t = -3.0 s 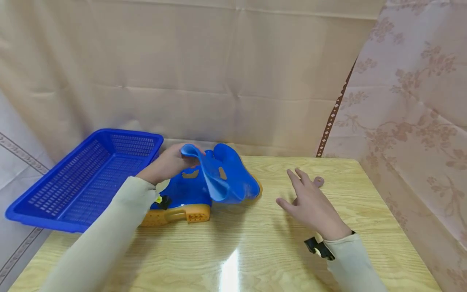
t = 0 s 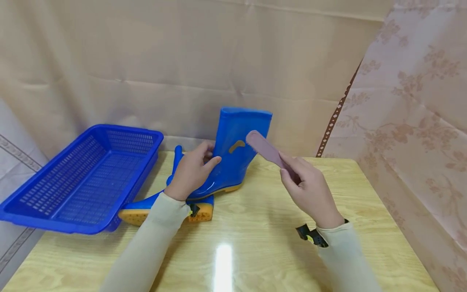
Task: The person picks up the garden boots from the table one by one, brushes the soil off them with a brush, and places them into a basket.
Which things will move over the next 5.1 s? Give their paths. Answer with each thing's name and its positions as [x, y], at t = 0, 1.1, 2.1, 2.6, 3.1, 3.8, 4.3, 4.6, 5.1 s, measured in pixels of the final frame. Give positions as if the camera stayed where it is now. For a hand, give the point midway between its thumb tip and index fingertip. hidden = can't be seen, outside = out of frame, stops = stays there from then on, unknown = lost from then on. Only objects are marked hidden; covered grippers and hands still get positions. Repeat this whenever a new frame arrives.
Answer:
pink cleaning brush: [271, 153] [264, 151] [262, 152] [260, 155] [260, 161] [258, 163] stops
right hand: [283, 162] [276, 161] [275, 163] [271, 165] [270, 168] [267, 170] stops

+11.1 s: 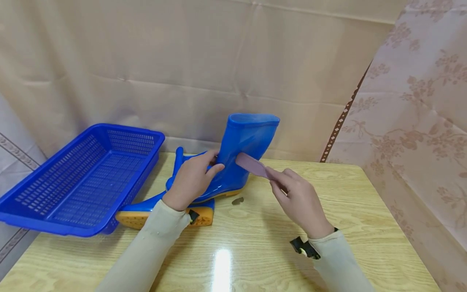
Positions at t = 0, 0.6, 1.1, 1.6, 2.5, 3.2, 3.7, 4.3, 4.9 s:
blue rubber boot with yellow sole: [234, 161] [234, 162] [238, 165] [237, 163] [237, 162] [238, 162] [257, 161] [252, 158] [257, 158]
pink cleaning brush: [261, 170] [265, 171] [261, 169] [262, 171] [275, 157] [276, 158] [280, 157] [275, 161] [279, 159]
left hand: [224, 160] [224, 161] [226, 161] [226, 161] [225, 160] [227, 157] [242, 148] [234, 152] [237, 149]
right hand: [269, 176] [272, 176] [270, 179] [270, 179] [278, 178] [284, 180] stops

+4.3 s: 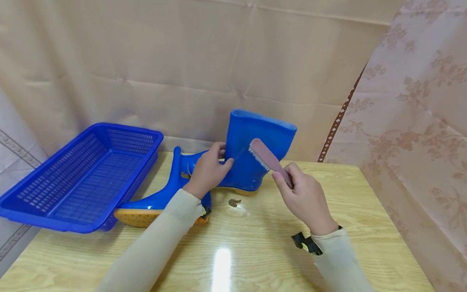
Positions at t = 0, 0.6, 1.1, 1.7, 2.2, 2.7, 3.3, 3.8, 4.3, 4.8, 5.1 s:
blue rubber boot with yellow sole: [249, 157] [254, 158] [250, 158] [253, 157] [256, 151] [253, 146] [259, 155] [248, 157] [244, 157] [238, 160] [237, 159]
pink cleaning brush: [271, 161] [275, 159] [274, 159] [300, 155] [290, 165] [288, 161] [280, 159] [277, 156] [271, 155] [265, 159] [256, 154]
left hand: [231, 151] [235, 148] [233, 148] [234, 149] [258, 163] [268, 161] [243, 143] [226, 145] [221, 147] [214, 152] [214, 152]
right hand: [279, 179] [282, 177] [283, 177] [301, 168] [290, 174] [293, 175] [285, 172] [283, 169] [278, 166] [273, 168] [263, 164]

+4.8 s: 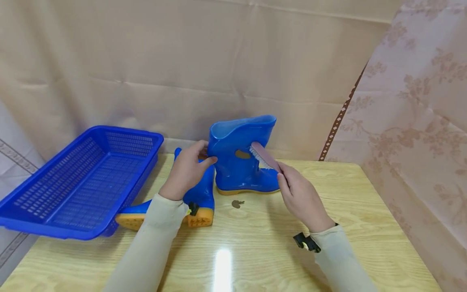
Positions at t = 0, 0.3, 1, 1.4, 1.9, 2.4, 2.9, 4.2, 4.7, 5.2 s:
pink cleaning brush: [269, 160] [260, 155] [254, 159] [254, 157] [254, 160] [257, 163] [256, 161] [256, 160] [252, 161] [251, 164]
right hand: [276, 168] [267, 164] [262, 167] [264, 165] [263, 166] [264, 168] [262, 169] [263, 166] [260, 169] [257, 172]

